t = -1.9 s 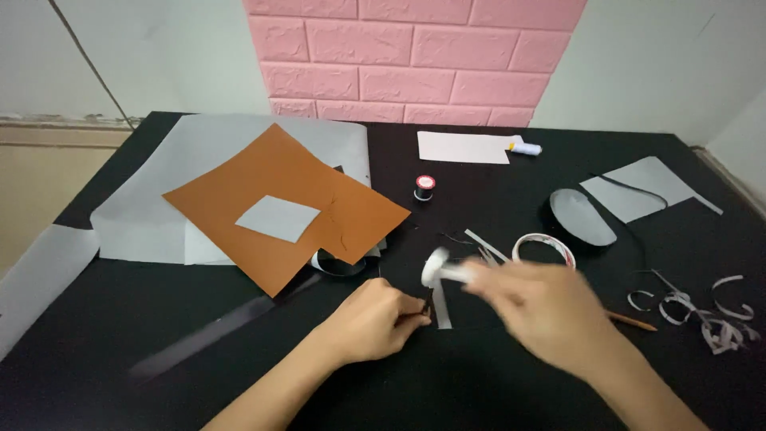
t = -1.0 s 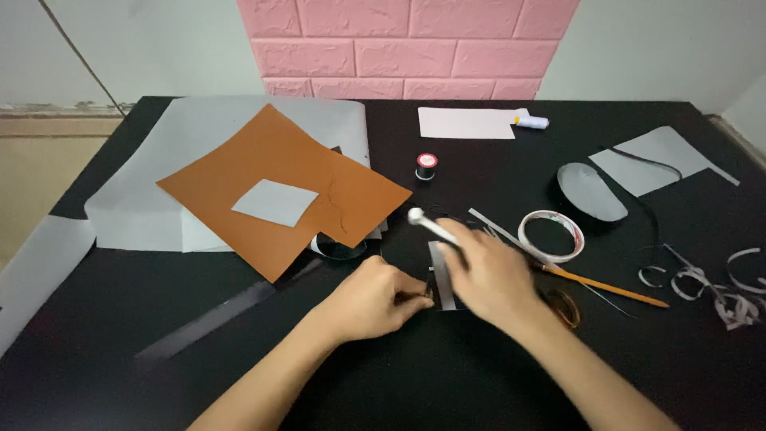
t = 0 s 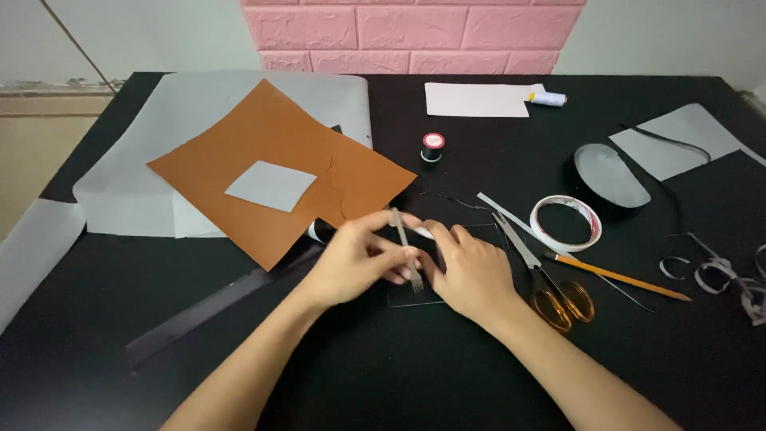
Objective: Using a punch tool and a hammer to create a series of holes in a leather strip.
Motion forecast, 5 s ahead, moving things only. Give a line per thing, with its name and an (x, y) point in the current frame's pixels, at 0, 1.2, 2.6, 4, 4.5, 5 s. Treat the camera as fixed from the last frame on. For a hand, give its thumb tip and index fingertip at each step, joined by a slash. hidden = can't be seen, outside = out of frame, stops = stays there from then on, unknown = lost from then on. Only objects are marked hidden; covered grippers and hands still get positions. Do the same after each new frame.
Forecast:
small white mallet: (423, 231) (414, 225) (456, 243) (451, 250) (414, 224) (412, 227)
metal pronged punch: (407, 249) (420, 259) (427, 274) (428, 274) (423, 274) (395, 241)
left hand: (414, 254)/(421, 222) (429, 261)/(436, 242) (430, 286)/(436, 285) (436, 291)/(425, 301) (423, 291)/(429, 293) (402, 246)/(410, 232)
right hand: (421, 256)/(426, 227) (432, 268)/(433, 232) (498, 258)/(468, 241) (481, 269)/(459, 244) (430, 278)/(423, 226) (425, 256)/(423, 225)

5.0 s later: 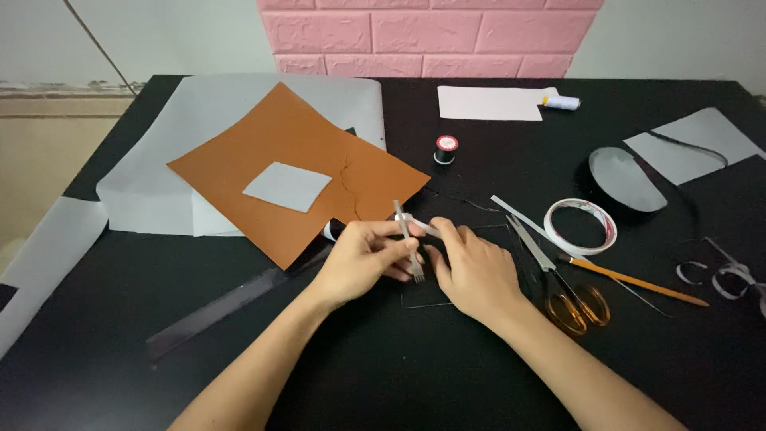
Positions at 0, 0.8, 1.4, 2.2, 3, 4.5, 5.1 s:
small white mallet: (425, 227) (419, 224) (419, 225) (473, 206) (503, 204) (422, 228) (423, 227)
metal pronged punch: (408, 241) (426, 259) (426, 263) (431, 266) (434, 271) (417, 256) (417, 260)
left hand: (415, 245)/(423, 232) (434, 266)/(441, 250) (437, 271)/(447, 249) (436, 285)/(446, 278) (441, 291)/(430, 299) (425, 263)/(432, 250) (427, 270)/(433, 256)
right hand: (437, 256)/(435, 226) (443, 264)/(437, 228) (442, 262)/(435, 225) (485, 231)/(474, 218) (525, 233)/(514, 200) (436, 248)/(437, 235) (441, 250)/(436, 233)

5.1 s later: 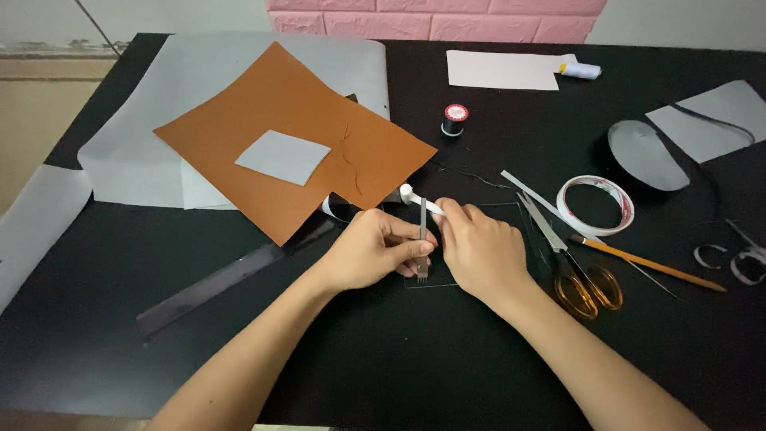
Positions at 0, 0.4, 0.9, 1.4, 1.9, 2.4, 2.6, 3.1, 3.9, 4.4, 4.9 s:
small white mallet: (429, 205) (428, 206) (429, 205) (428, 205) (477, 176) (451, 237) (491, 206) (525, 189) (439, 206) stops
metal pronged punch: (423, 239) (424, 240) (423, 241) (428, 245) (433, 250) (434, 260) (435, 253) stops
left hand: (432, 249)/(439, 235) (434, 249)/(440, 237) (433, 251)/(443, 234) (433, 261)/(445, 248) (436, 268)/(450, 259) (442, 278)/(428, 285) (441, 278)/(429, 283) (440, 277)/(423, 286) (449, 258)/(455, 251) (439, 251)/(446, 245) (443, 256)/(444, 264)
right hand: (448, 229)/(443, 211) (449, 227)/(442, 211) (449, 229)/(443, 211) (441, 224)/(443, 211) (505, 202)/(496, 181) (489, 252)/(477, 226) (528, 237)/(515, 212) (549, 223)/(536, 203) (448, 228)/(454, 216) (457, 226)/(454, 214) (460, 229)/(451, 209)

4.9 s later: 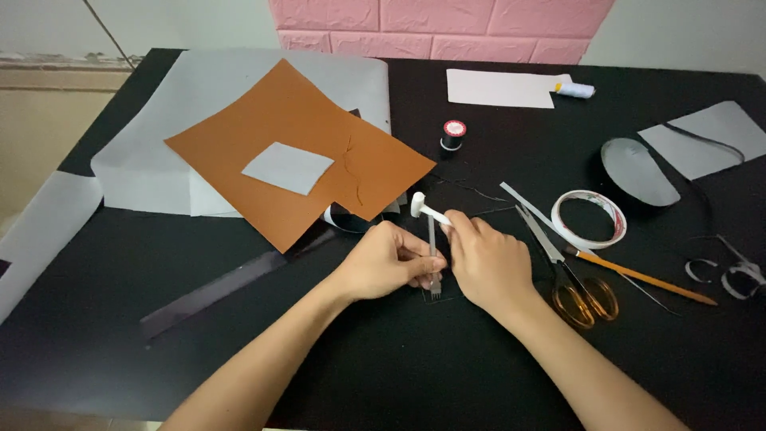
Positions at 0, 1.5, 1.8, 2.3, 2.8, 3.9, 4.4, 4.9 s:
small white mallet: (437, 215) (437, 214) (437, 214) (521, 203) (510, 216) (476, 197) (428, 211) (428, 211)
metal pronged punch: (433, 256) (439, 261) (443, 265) (445, 266) (442, 264) (445, 267) (432, 258) (419, 242)
left hand: (440, 264)/(441, 272) (445, 276)/(449, 277) (445, 283)/(455, 282) (451, 290)/(448, 292) (450, 290)/(446, 294) (448, 285)/(454, 287) (442, 274)/(438, 283) (428, 244)/(434, 246)
right hand: (457, 239)/(448, 220) (445, 233)/(450, 221) (448, 233)/(452, 220) (542, 228)/(525, 197) (534, 247)/(526, 230) (503, 230)/(492, 206) (438, 231)/(441, 216) (445, 229)/(442, 215)

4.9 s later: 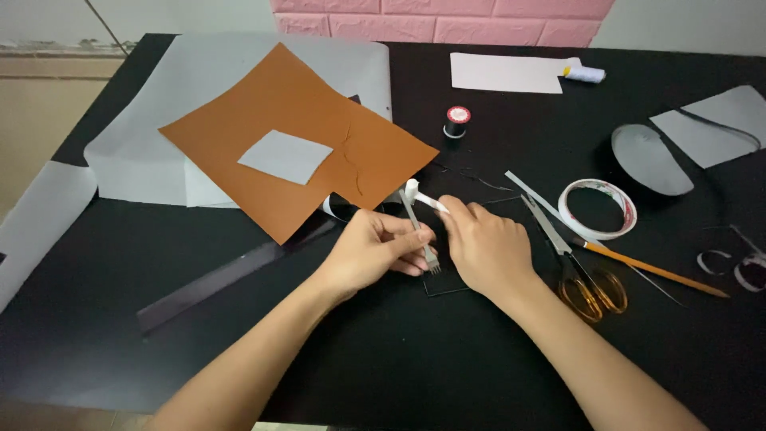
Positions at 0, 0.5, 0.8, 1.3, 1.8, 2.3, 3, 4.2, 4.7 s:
small white mallet: (430, 201) (430, 201) (431, 202) (431, 202) (431, 202) (485, 183) (463, 261) (441, 216) (431, 203)
metal pronged punch: (420, 233) (426, 246) (426, 247) (428, 248) (429, 250) (441, 251) (448, 265) (453, 282) (420, 227)
black leather piece with gray strip: (449, 261) (449, 261) (449, 261) (449, 261) (449, 261) (449, 261) (449, 261) (447, 258) (454, 247)
left hand: (429, 235)/(436, 237) (437, 255)/(434, 271) (436, 255)/(433, 274) (439, 256)/(434, 273) (441, 260)/(440, 273) (450, 273)/(446, 279) (444, 282)/(425, 297) (462, 300)/(461, 301) (436, 241)/(443, 231)
right hand: (447, 220)/(444, 205) (451, 224)/(443, 206) (453, 225)/(443, 206) (453, 225)/(443, 207) (448, 220)/(445, 206) (503, 208)/(493, 188) (535, 235)/(523, 217) (454, 261)/(460, 235) (459, 223)/(458, 213)

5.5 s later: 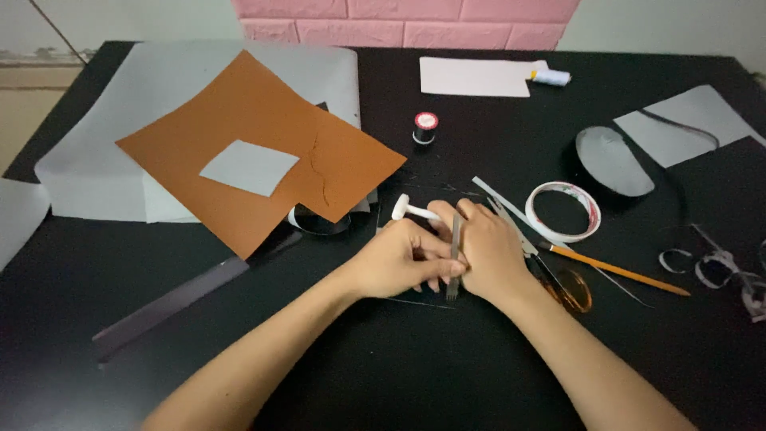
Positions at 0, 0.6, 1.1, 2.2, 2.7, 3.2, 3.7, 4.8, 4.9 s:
small white mallet: (421, 212) (428, 216) (425, 217) (423, 217) (425, 248) (444, 224) (410, 245) stops
metal pronged punch: (455, 257) (458, 261) (458, 261) (459, 267) (404, 264) (384, 238) (373, 289) (380, 302) (391, 320)
black leather piece with gray strip: (419, 249) (419, 249) (419, 249) (419, 249) (423, 267) (417, 285) (422, 282) stops
left hand: (462, 270)/(461, 275) (464, 273)/(453, 286) (468, 271)/(456, 287) (467, 280)/(455, 294) (410, 276)/(411, 284) (396, 259)/(403, 262) (383, 304)/(380, 319) (389, 329)/(380, 336) (388, 336)/(371, 350)
right hand: (448, 275)/(436, 220) (440, 230)/(431, 214) (443, 244)/(431, 217) (440, 235)/(429, 217) (446, 268)/(438, 255) (427, 267)/(461, 252) (401, 287)/(436, 260) stops

